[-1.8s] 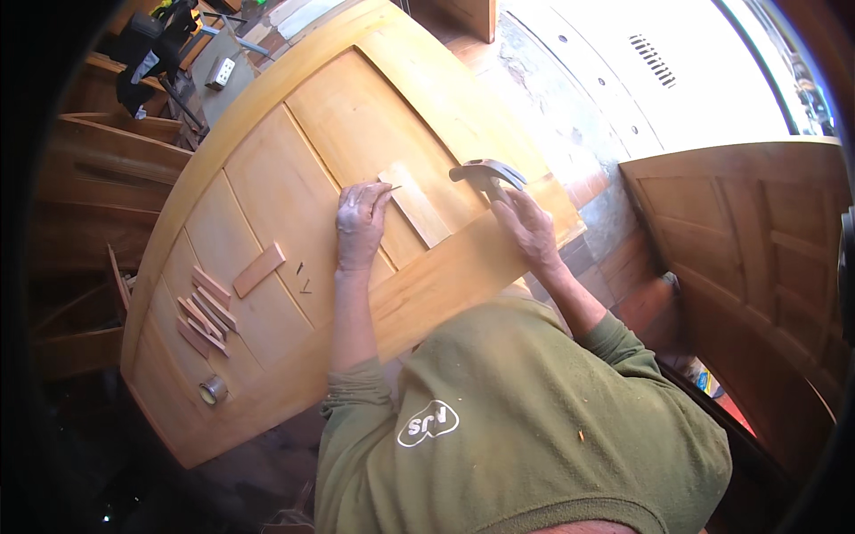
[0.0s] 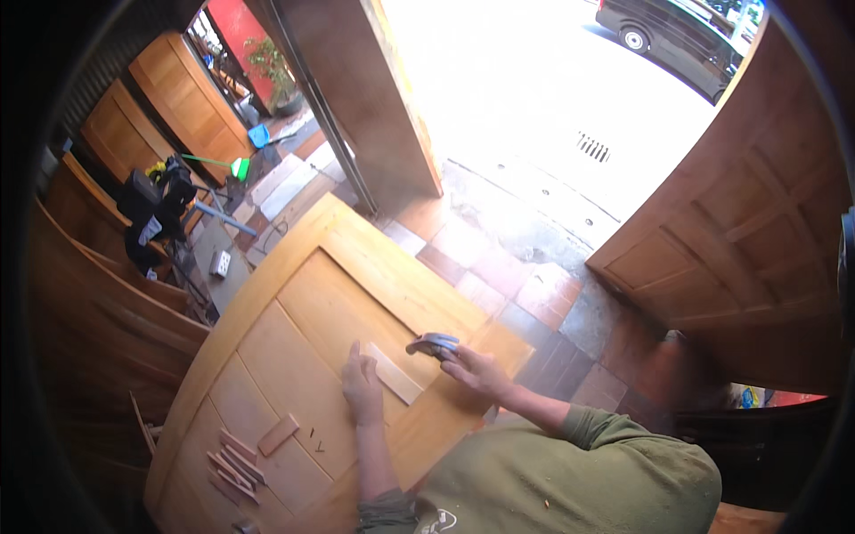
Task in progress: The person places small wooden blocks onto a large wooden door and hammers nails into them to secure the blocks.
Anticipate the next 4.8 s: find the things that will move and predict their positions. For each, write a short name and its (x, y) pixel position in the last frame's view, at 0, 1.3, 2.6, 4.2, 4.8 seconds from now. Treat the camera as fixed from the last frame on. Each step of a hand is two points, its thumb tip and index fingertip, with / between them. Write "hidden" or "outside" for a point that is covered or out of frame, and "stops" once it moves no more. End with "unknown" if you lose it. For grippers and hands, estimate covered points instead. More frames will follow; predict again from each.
claw hammer: (434, 346) (439, 341) (397, 335) (438, 323) (437, 332)
left hand: (375, 353)/(360, 333) (382, 354)/(379, 346) (391, 349)/(386, 350) (379, 328)/(375, 327) (377, 339)/(373, 334)
right hand: (451, 362)/(455, 349) (449, 362)/(453, 348) (410, 359)/(418, 345) (452, 344)/(455, 336) (448, 351)/(455, 341)

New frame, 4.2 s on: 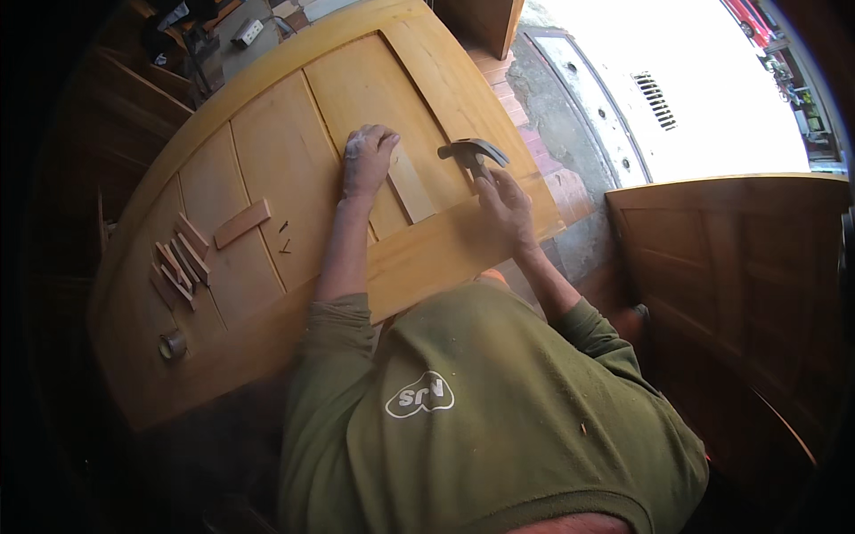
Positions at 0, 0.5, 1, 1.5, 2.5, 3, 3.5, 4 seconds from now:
claw hammer: (473, 152) (468, 161) (446, 136) (441, 151) (452, 150) (418, 156) (501, 141) (483, 143)
left hand: (400, 136)/(394, 135) (393, 147)/(391, 140) (394, 147)/(391, 146) (396, 148)/(392, 146) (397, 147)/(393, 144) (399, 146)/(396, 144) (397, 154)/(395, 141) (301, 245)/(297, 238)
right hand: (480, 180)/(483, 175) (473, 186)/(481, 181) (444, 170)/(456, 157) (446, 179)/(450, 161) (432, 179)/(446, 161) (425, 183)/(444, 176) (507, 167)/(500, 168) (490, 167)/(487, 173)

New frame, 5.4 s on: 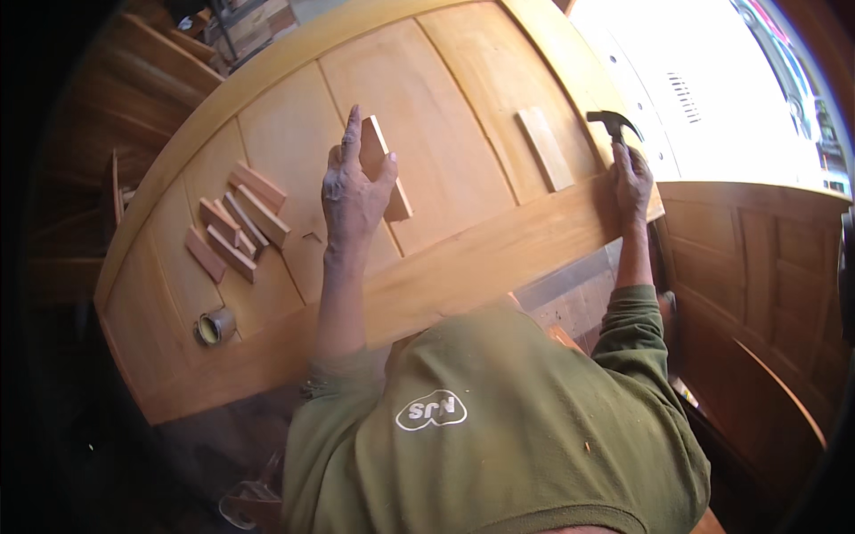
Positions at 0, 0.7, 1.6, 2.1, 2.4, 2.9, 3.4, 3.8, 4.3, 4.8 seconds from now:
claw hammer: (613, 124) (607, 126) (603, 125) (605, 126) (606, 128) (609, 135) (592, 134) stops
pinkish wooden block: (386, 168) (438, 193) (435, 161) (450, 191) (449, 193) (444, 186) stops
small metal nail: (400, 178) (400, 178) (400, 178) (400, 178) (400, 178) (400, 178) (400, 178) (383, 171) (362, 164) (318, 197)
small metal nail: hidden hidden hidden hidden hidden hidden (317, 185) (310, 206) stops
left hand: (390, 160)/(362, 119) (438, 166)/(419, 144) (434, 185)/(473, 148) (448, 176)/(437, 138) (447, 178)/(437, 138) (398, 148)/(397, 140) (322, 188)/(317, 188) (389, 162)/(382, 162) (371, 164)/(365, 166) (301, 238)/(299, 233)
right hand: (618, 147)/(614, 148) (609, 149)/(609, 148) (606, 150)/(607, 147) (608, 150)/(610, 147) (607, 149)/(610, 148) (607, 155)/(615, 151) (596, 160)/(610, 145) stops

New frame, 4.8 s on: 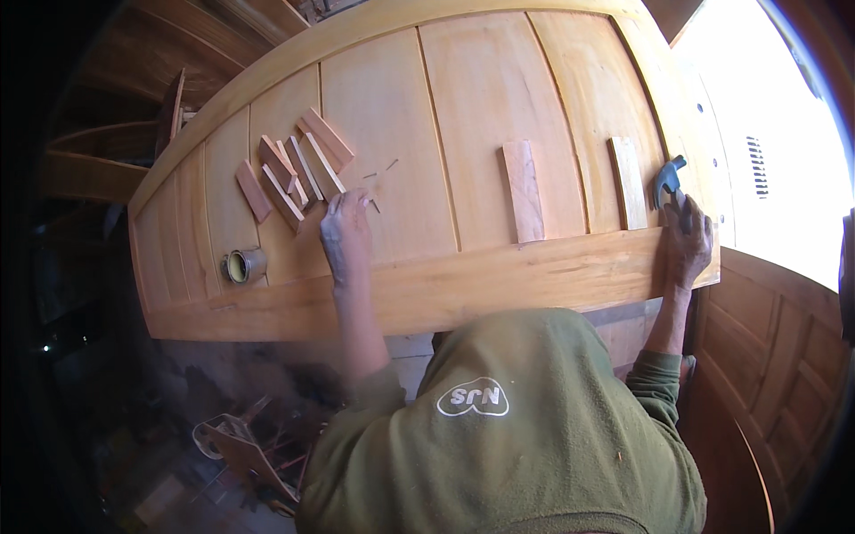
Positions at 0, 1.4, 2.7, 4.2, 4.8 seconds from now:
small metal nail: (363, 199) (375, 189) hidden (526, 192) (533, 196)
left hand: (361, 200)/(361, 194) (377, 196)/(371, 191) (505, 150)/(503, 146) (512, 196)/(509, 188) (518, 202)/(516, 195)
right hand: (671, 208)/(689, 197) (671, 204)/(688, 199) (532, 232)/(537, 210) (531, 225)/(529, 187) (537, 223)/(538, 191)

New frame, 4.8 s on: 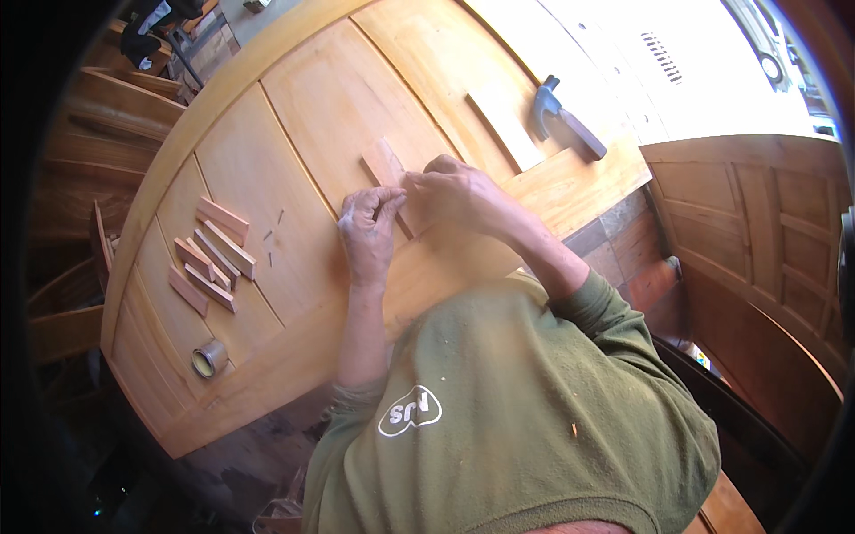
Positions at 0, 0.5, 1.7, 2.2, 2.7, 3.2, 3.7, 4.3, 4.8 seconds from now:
claw hammer: (552, 107) (550, 111) (455, 181) (439, 188) (470, 179) (483, 197) (444, 205) (500, 181) (439, 204)
left hand: (402, 199)/(397, 194) (402, 201)/(396, 197) (405, 204)/(400, 200) (405, 203)/(399, 198) (376, 150)/(369, 144) (382, 154)/(372, 145) stops
right hand: (425, 211)/(412, 181) (576, 142)/(588, 124) (459, 218)/(464, 190) (458, 223)/(455, 196) (482, 218)/(487, 185) (463, 229)/(472, 193) (465, 226)/(469, 191) (457, 211)/(459, 188) (451, 225)/(446, 201)

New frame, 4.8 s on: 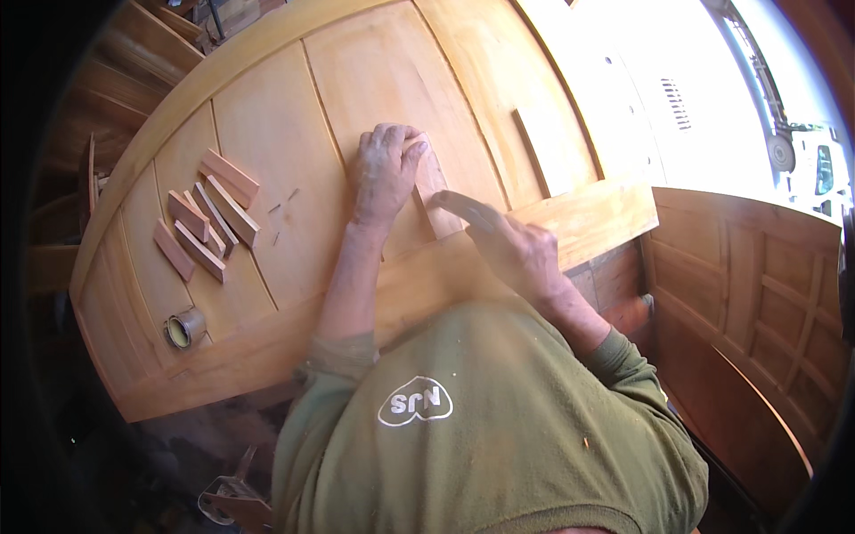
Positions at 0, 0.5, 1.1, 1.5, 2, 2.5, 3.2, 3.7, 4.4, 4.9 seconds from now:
claw hammer: (472, 212) (483, 209) (506, 233) (574, 284) (658, 279) (662, 272) (641, 190) (642, 139) (577, 36) hidden
left hand: (420, 148)/(411, 136) (419, 149)/(411, 138) (412, 148)/(408, 139) (556, 254)/(556, 233) (651, 259)/(633, 267) (688, 256)/(676, 253) (599, 92)/(580, 60) (594, 84)/(563, 56) outside outside
right hand: (477, 235)/(481, 211) (472, 232)/(483, 210) (504, 266)/(515, 246) (573, 308)/(564, 298) (682, 291)/(673, 278) (679, 240)/(679, 240) (637, 160)/(637, 166) (636, 111)/(636, 116) (567, 26)/(571, 30) outside

